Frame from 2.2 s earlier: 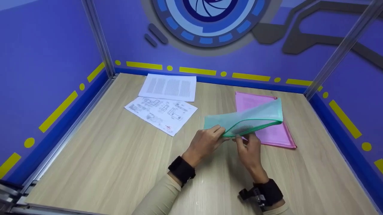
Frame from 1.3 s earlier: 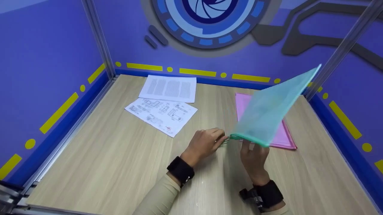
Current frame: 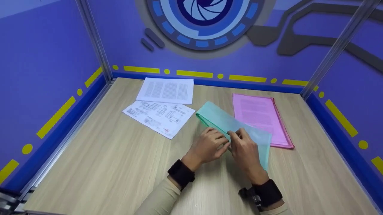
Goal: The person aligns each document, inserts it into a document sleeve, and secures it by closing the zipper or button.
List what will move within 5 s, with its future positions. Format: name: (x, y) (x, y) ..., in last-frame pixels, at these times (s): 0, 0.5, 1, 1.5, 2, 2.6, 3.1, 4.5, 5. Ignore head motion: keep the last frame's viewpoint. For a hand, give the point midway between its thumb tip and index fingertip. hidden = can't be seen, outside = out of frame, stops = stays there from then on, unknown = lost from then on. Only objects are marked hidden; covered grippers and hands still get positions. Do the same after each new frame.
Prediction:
green zip document sleeve: (233, 128) (230, 132) (226, 137) (232, 131) (229, 130) (227, 131) (229, 127) (230, 124) (230, 124)
left hand: (230, 145) (224, 152) (221, 158) (227, 145) unknown
right hand: (231, 137) (222, 143) (216, 147) (221, 130) (225, 123) (228, 120) (231, 117) (234, 116) (235, 116)

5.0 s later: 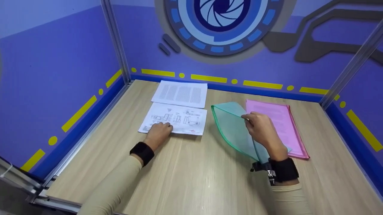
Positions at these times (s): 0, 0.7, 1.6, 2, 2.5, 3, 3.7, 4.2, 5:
green zip document sleeve: (241, 129) (244, 128) (249, 130) (247, 127) (247, 125) (247, 125) (249, 126) (249, 127) (246, 129)
technical drawing sheet: (174, 119) (189, 117) (200, 110) (206, 130) (202, 129) (211, 136) (213, 136) (214, 135) (215, 130)
left hand: (170, 132) (169, 117) (187, 120) (197, 137) (195, 136) (200, 141) (202, 140) (202, 140) (201, 133)
right hand: (247, 121) (250, 118) (253, 115) (252, 115) (253, 115) (253, 115) (251, 115) (249, 116) (244, 119)

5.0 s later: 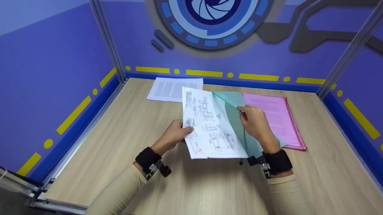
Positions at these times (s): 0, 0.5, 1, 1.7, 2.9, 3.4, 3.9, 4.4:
green zip document sleeve: (242, 122) (245, 124) (247, 128) (247, 128) (248, 130) (251, 138) (253, 133) (253, 130)
technical drawing sheet: (210, 125) (209, 123) (212, 124) (212, 126) (214, 127) (204, 131) (197, 132) (189, 133)
left hand: (197, 129) (194, 126) (197, 126) (199, 127) (197, 125) (190, 120) unknown

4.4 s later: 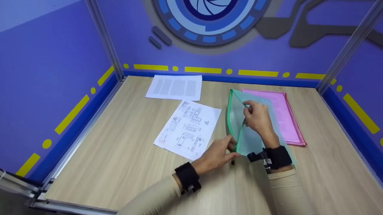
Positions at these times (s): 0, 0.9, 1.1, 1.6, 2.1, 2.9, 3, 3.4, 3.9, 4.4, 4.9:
technical drawing sheet: (189, 130) (189, 130) (189, 130) (191, 129) (197, 118) (211, 115) (212, 115) (218, 118) (226, 119) (229, 119) (232, 120)
left hand: (240, 152) (199, 133) (180, 126) (179, 129) (187, 122) (201, 121) (201, 122) (209, 124) (219, 125) (223, 125) (232, 127)
right hand: (245, 107) (247, 107) (246, 108) (244, 109) (245, 108) (242, 109) (242, 108) (240, 108) (238, 108) stops

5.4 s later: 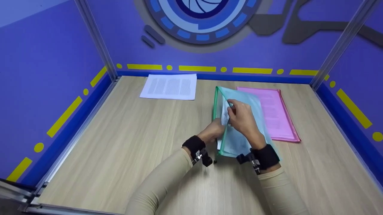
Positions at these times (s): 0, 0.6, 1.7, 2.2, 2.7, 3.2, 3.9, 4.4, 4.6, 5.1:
white printed text document: (169, 87) (169, 87) (173, 97) (175, 102) (172, 99) (188, 81) (183, 84) (190, 98) (192, 101) (196, 111)
left hand: (227, 128) (202, 112) (182, 113) (182, 113) (172, 110) (164, 88) (169, 96) (175, 107) (177, 109) (181, 116)
right hand: (229, 105) (230, 105) (231, 105) (231, 105) (232, 105) (234, 103) (237, 102) stops

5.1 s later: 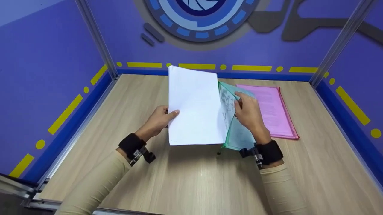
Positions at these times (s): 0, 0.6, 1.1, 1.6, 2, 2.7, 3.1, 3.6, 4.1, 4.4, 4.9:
green zip document sleeve: (239, 118) (242, 118) (244, 118) (244, 119) (239, 117) (233, 119) (232, 118) (233, 117) (232, 118) (232, 115) (229, 118)
white printed text document: (195, 107) (198, 114) (200, 115) (197, 114) (201, 114) (204, 114) (206, 114) (208, 112) (206, 113) (207, 112) (210, 113)
left hand: (180, 113) (184, 120) (185, 122) (183, 122) (186, 119) (193, 120) (197, 120) (200, 117) (198, 114) (198, 116) (207, 113)
right hand: (236, 99) (237, 99) (240, 98) (239, 98) (230, 101) (222, 104) (221, 105) (221, 104) (220, 104) (223, 103) (219, 105)

